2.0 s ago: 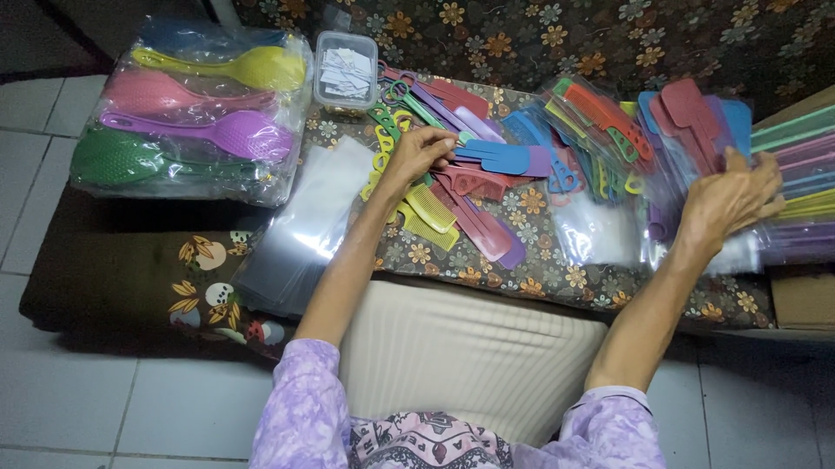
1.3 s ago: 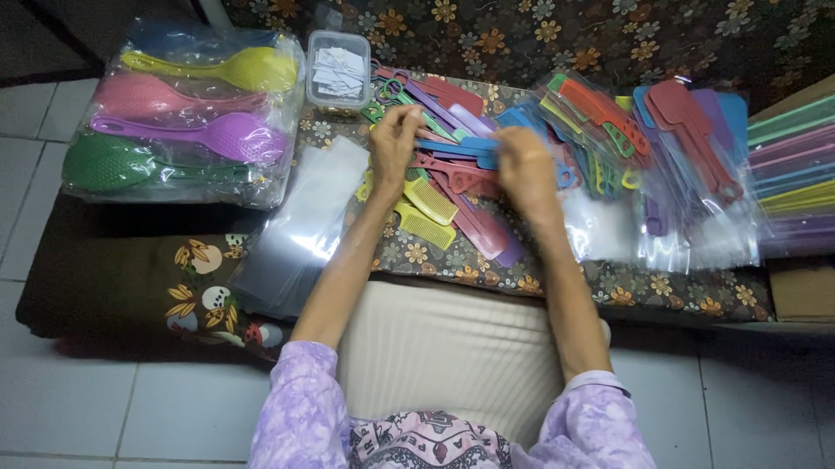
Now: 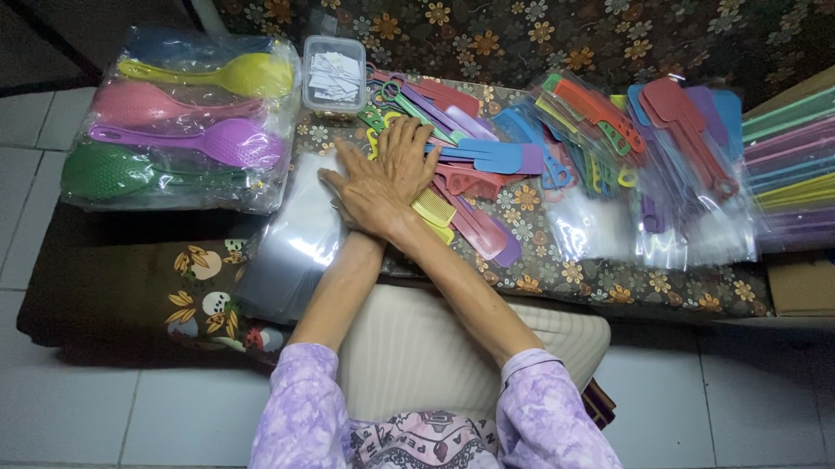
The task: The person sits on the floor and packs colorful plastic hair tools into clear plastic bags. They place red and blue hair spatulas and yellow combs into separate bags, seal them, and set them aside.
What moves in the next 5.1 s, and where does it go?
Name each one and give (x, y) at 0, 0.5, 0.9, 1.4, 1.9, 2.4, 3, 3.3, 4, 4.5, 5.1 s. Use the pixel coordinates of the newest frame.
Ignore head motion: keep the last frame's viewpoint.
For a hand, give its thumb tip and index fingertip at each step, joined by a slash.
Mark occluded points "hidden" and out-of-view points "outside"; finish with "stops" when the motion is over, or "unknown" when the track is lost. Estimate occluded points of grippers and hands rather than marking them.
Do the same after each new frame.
clear plastic bag: hidden (301, 230) (305, 227) (374, 205) (420, 142) (401, 105) (403, 111) (400, 112) (398, 111) (395, 111) (386, 108)
left hand: (440, 149)/(431, 128) (440, 149)/(432, 130) (441, 149)/(433, 129) (428, 140)/(424, 118) (442, 135)/(439, 120) (393, 109)/(405, 121) (430, 122)/(430, 108) (422, 120)/(427, 116) (427, 120)/(424, 121) (429, 125)/(426, 121) (423, 119)/(424, 117)
right hand: (346, 191)/(329, 170) (350, 194)/(328, 181) (346, 181)/(341, 180) (413, 118)/(409, 109) (450, 134)/(443, 129) (450, 129)/(456, 101) (438, 132)/(438, 122) (433, 126)/(430, 121) (430, 133)/(426, 126) (434, 124)/(437, 131) (429, 121)/(431, 130)

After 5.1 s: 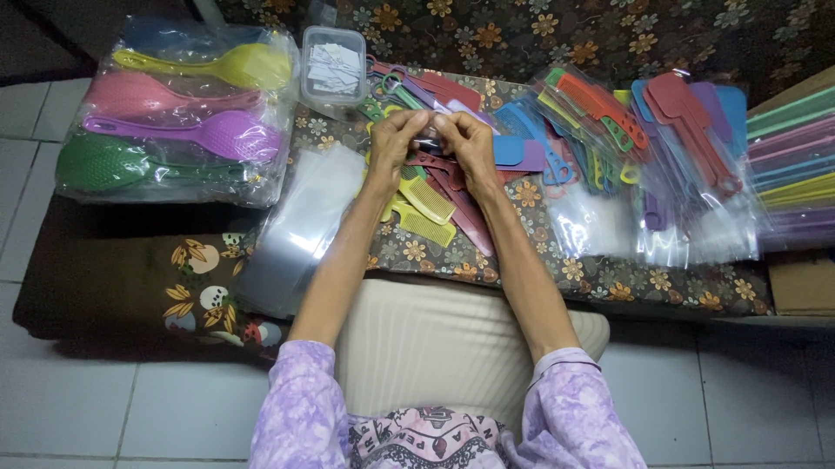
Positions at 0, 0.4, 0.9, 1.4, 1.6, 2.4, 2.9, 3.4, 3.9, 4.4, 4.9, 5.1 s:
blue plastic spatula: (506, 151) (506, 151) (483, 147) (481, 153) (476, 150) (468, 105) (461, 103) (419, 130) (422, 155) (440, 155) (473, 87) (469, 93)
clear plastic bag: (391, 102) (375, 90) (368, 86) (366, 87) (365, 87) stops
left hand: (429, 114)/(430, 112) (424, 111)/(423, 114) (410, 100)/(410, 108) (408, 101)/(407, 104) (408, 101)/(407, 104) (407, 104)/(406, 104) (393, 97)/(392, 99) (398, 96)/(400, 102) (401, 97)/(401, 103) (399, 96)/(399, 102) (398, 97)/(397, 96) (404, 100)/(403, 101)
right hand: (435, 116)/(436, 125) (461, 119)/(457, 108) (436, 153)/(435, 133) (446, 143)/(435, 126) (446, 137)/(437, 116) (470, 98)/(478, 73) (487, 102)/(491, 90) (480, 164)/(441, 140) (479, 170)/(428, 156) (464, 172)/(453, 161) (491, 133)/(500, 75) (474, 127)/(500, 80)

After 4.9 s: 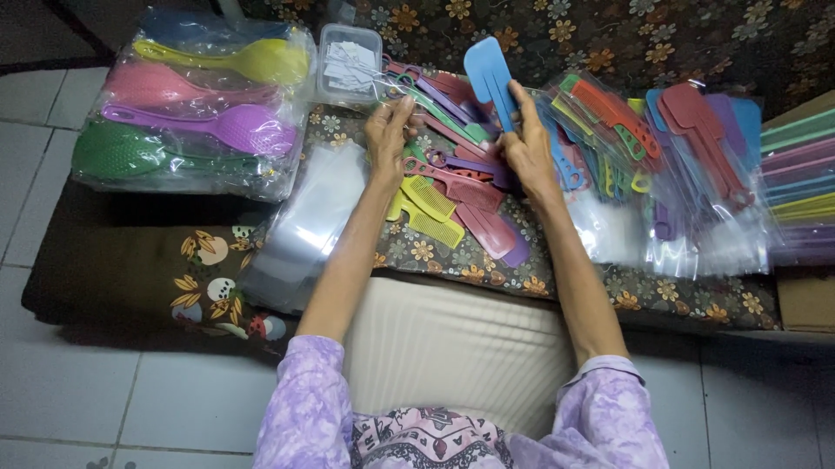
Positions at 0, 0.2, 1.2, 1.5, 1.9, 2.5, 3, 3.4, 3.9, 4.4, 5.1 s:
blue plastic spatula: (497, 94) (494, 101) (496, 101) (493, 101) (491, 126) (483, 134) (482, 136) (490, 127) (482, 138) (482, 143) (482, 146)
clear plastic bag: (373, 82) (376, 82) (427, 95) (399, 83) (365, 71) (364, 73) (366, 76) (361, 69) (364, 75) stops
left hand: (411, 99)/(410, 98) (417, 102)/(416, 103) (464, 139)/(466, 135) (449, 125)/(451, 125) (419, 102)/(422, 105) (424, 106)/(426, 109) (424, 109)/(427, 109) (417, 107)/(421, 110) (422, 108)/(425, 112) stops
right hand: (503, 138)/(514, 81) (486, 132)/(514, 85) (471, 138)/(488, 103) (496, 126)/(508, 92) (489, 135)/(503, 113) (482, 141)/(493, 116) (483, 142)/(495, 120) (489, 137)/(506, 116) (484, 145)/(496, 122) (483, 150)/(493, 125) (482, 152)/(492, 128)

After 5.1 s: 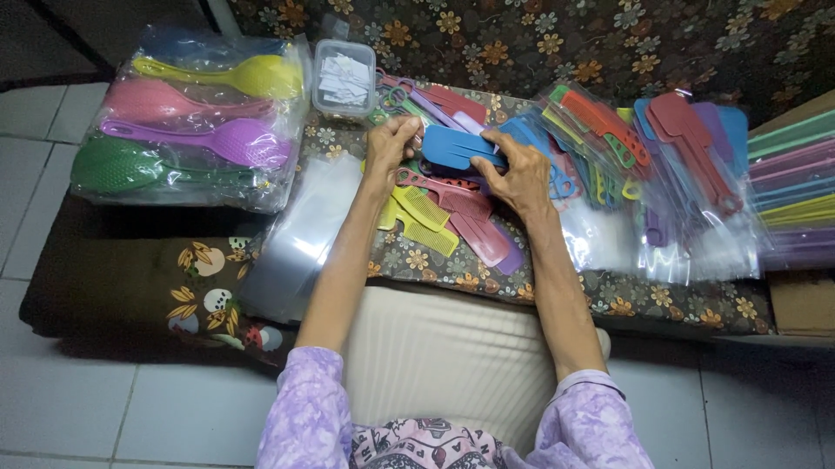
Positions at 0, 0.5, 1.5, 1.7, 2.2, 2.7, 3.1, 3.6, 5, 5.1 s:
blue plastic spatula: (474, 152) (477, 150) (474, 150) (474, 149) (474, 145) (474, 140) (473, 139) (460, 116) stops
clear plastic bag: (364, 86) (367, 84) (365, 84) (366, 84) (371, 84) (377, 90) (402, 103) (428, 115) (442, 116) (443, 116)
left hand: (417, 120)/(420, 121) (419, 121)/(425, 120) (421, 121)/(423, 130) (421, 120)/(423, 131) (425, 120)/(428, 129) (425, 120)/(430, 126) (442, 134)/(442, 138) (417, 115)/(419, 124) stops
right hand: (474, 158)/(483, 135) (477, 157)/(485, 134) (476, 157)/(484, 134) (475, 156)/(482, 134) (478, 152)/(485, 130) (479, 149)/(487, 128) (475, 152)/(485, 129) (521, 133)/(519, 118) (534, 123)/(535, 115) (534, 123)/(535, 115)

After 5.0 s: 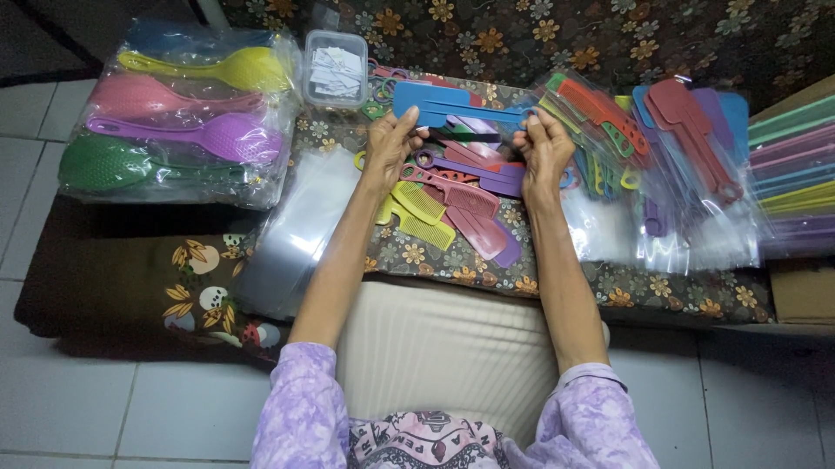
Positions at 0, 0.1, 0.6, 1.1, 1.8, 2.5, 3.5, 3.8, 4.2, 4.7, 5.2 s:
blue plastic spatula: (453, 108) (452, 108) (445, 109) (440, 110) (444, 106) (447, 107) (407, 101) (406, 99) (406, 100) (400, 93) (400, 91)
clear plastic bag: (437, 109) (438, 109) (437, 113) (434, 113) (440, 110) (443, 113) (416, 105) stops
left hand: (418, 107)/(420, 116) (416, 108)/(416, 118) (422, 107)/(424, 123) (424, 113)/(426, 124) (428, 113)/(436, 123) (438, 119)/(447, 137) (419, 108)/(425, 119) (427, 114)/(434, 121) (425, 111)/(435, 120) (433, 117)/(443, 129) (441, 126)/(450, 137)
right hand: (532, 115)/(534, 107) (532, 115)/(533, 107) (523, 120)/(523, 114) (515, 124)/(516, 118) (517, 123)/(517, 118) (523, 121)/(522, 118) (487, 131)/(486, 119) (484, 132)/(482, 121) (484, 134)/(481, 123) (476, 140)/(470, 127) (471, 140)/(471, 127)

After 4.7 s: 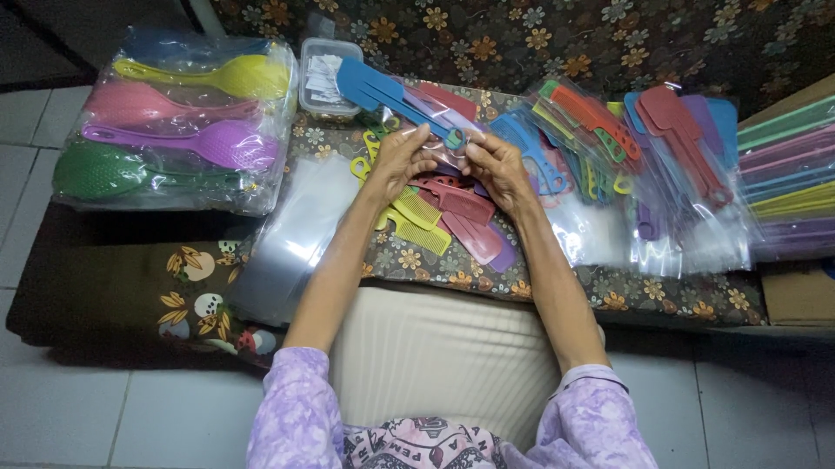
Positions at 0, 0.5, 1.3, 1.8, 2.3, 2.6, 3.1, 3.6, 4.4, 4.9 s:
blue plastic spatula: (393, 100) (393, 99) (388, 104) (387, 105) (388, 96) (371, 95) (399, 89) (441, 62) (606, 56) (714, 111)
clear plastic bag: (408, 111) (409, 112) (407, 120) (406, 120) (408, 113) (391, 110) (411, 104) (448, 77) (607, 71) (718, 123)
left hand: (426, 124)/(436, 136) (434, 133)/(442, 144) (446, 146)/(451, 160) (446, 147)/(451, 160) (424, 123)/(430, 129) (411, 115)/(415, 125) (436, 134)/(439, 138) (444, 144)/(445, 143) (450, 154)/(450, 154) (451, 155)/(451, 156)
right hand: (468, 146)/(463, 134) (463, 146)/(464, 134) (454, 146)/(459, 149) (454, 146)/(459, 148) (456, 145)/(461, 147) (467, 144)/(467, 134) (459, 146)/(466, 126) (483, 131)/(483, 120) (622, 115)/(631, 96) (753, 171)/(755, 150)

